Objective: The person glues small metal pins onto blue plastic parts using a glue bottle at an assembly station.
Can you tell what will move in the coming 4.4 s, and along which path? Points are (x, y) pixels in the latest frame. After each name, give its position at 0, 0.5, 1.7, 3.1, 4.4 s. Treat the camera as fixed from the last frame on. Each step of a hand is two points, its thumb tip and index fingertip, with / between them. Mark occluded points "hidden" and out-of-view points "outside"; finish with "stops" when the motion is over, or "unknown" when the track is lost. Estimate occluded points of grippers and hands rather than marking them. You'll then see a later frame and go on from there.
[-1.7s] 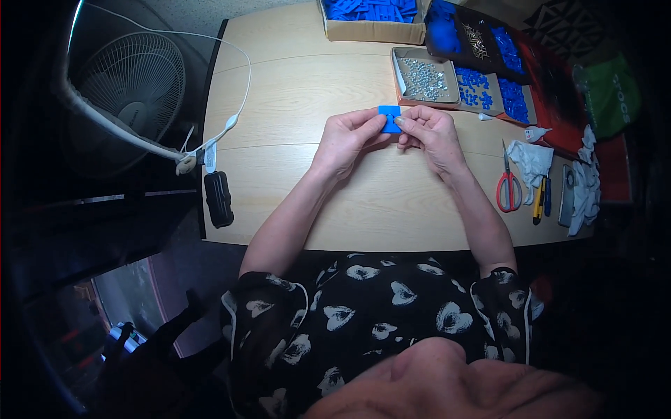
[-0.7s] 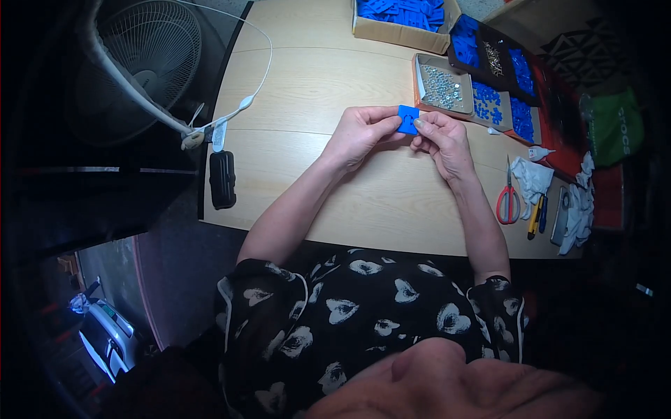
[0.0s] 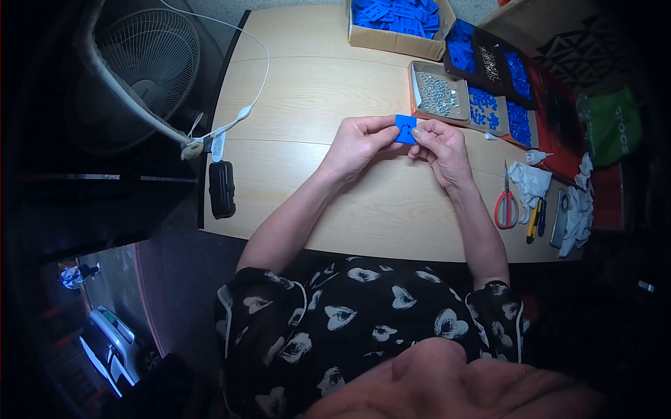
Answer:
blue plastic plate with round hole: (406, 129) (403, 129) (408, 131) (399, 17) (415, 27)
left hand: (398, 129)/(403, 121) (394, 130)/(399, 122) (395, 135)/(402, 118) (389, 19)/(392, 4) (406, 22)/(408, 18)
right hand: (418, 130)/(414, 130) (415, 131)/(413, 131) (420, 138)/(420, 132) (422, 15)/(417, 18) (428, 28)/(427, 30)

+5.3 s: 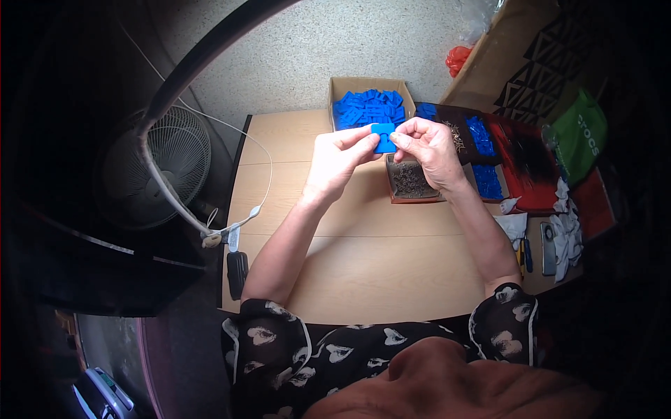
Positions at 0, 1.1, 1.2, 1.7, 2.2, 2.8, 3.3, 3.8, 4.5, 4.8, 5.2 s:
blue plastic plate with round hole: (384, 137) (384, 142) (385, 143) (393, 161) (382, 206) (410, 231) (416, 230) (405, 225) (395, 238) (394, 238) (396, 243)
blue plastic base piece: hidden hidden hidden hidden (375, 204) (405, 232) (412, 231) hidden hidden hidden hidden
left hand: (376, 136)/(377, 129) (378, 140)/(378, 134) (379, 141)/(379, 134) (387, 166)/(386, 144) (373, 212)/(385, 198) (404, 232)/(408, 226) (408, 234)/(411, 230) (399, 231)/(399, 222) (386, 239)/(391, 229) (385, 238)/(391, 230) (388, 242)/(393, 233)
right hand: (395, 136)/(395, 137) (395, 140)/(395, 141) (395, 141)/(396, 142) (403, 165)/(404, 162) (420, 204)/(417, 192) (414, 240)/(412, 228) (420, 238)/(413, 228) (414, 231)/(411, 224) (402, 237)/(403, 237) stops

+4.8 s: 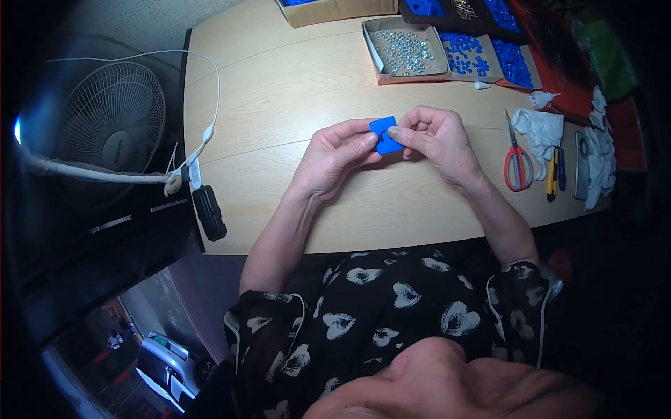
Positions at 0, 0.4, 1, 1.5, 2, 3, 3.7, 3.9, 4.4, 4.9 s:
blue plastic plate with round hole: (386, 135) (388, 142) (381, 132) (379, 133) (379, 129) (386, 132) (396, 121) (395, 118) (377, 112) (373, 106)
blue plastic base piece: hidden hidden hidden hidden (374, 129) (382, 132) (378, 128) (373, 125) (373, 132) (319, 126)
left hand: (372, 137)/(381, 124) (377, 143)/(384, 128) (377, 141)/(373, 127) (379, 142)/(375, 128) (376, 136)/(375, 125) (383, 128)/(378, 124) (367, 120)/(374, 117) (362, 115)/(371, 113) (364, 124)/(374, 119) (306, 122)/(322, 116)
right hand: (395, 132)/(398, 134) (398, 136)/(400, 137) (388, 153)/(390, 129) (390, 152)/(388, 131) (386, 151)/(385, 128) (387, 152)/(389, 121) (401, 134)/(395, 110) (405, 130)/(392, 114) (411, 120)/(393, 124) (388, 114)/(374, 88)

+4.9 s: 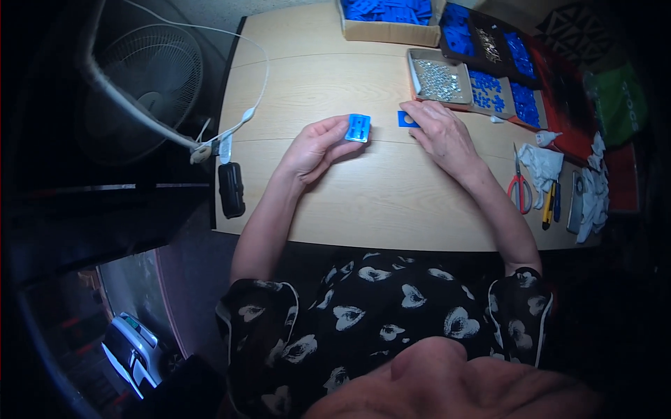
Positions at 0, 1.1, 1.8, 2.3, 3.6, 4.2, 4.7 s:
blue plastic plate with round hole: (408, 119) (406, 127) (413, 129) (429, 131) (433, 134) (377, 98) (350, 89)
blue plastic base piece: (358, 128) (369, 118) stops
small white glue bottle: (546, 137) (546, 137) (546, 137) (546, 137) (548, 141) (543, 104) (414, 52)
left hand: (347, 122)/(360, 121) (387, 139)/(382, 121) (408, 134)/(413, 106) (435, 142)/(439, 108) (416, 125)/(437, 126) (353, 93)/(383, 95) (327, 89)/(353, 85)
right hand: (417, 130)/(410, 106) (435, 140)/(438, 120) (437, 139)/(437, 129) (440, 137)/(431, 136) (548, 139)/(556, 136) (539, 107)/(540, 92) (424, 53)/(413, 48)

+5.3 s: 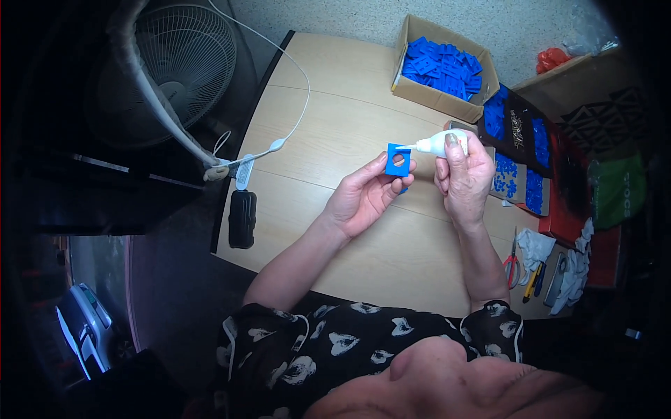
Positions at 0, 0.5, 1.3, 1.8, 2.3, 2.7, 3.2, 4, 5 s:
small white glue bottle: (442, 144) (439, 143) (441, 146) (439, 145) (452, 145) (459, 155) hidden hidden (468, 157)
right hand: (452, 136)/(442, 141) (444, 137)/(439, 141) (444, 140)/(441, 141) (443, 139)/(439, 141) (458, 140)/(450, 142) (467, 149)/(459, 149) unknown

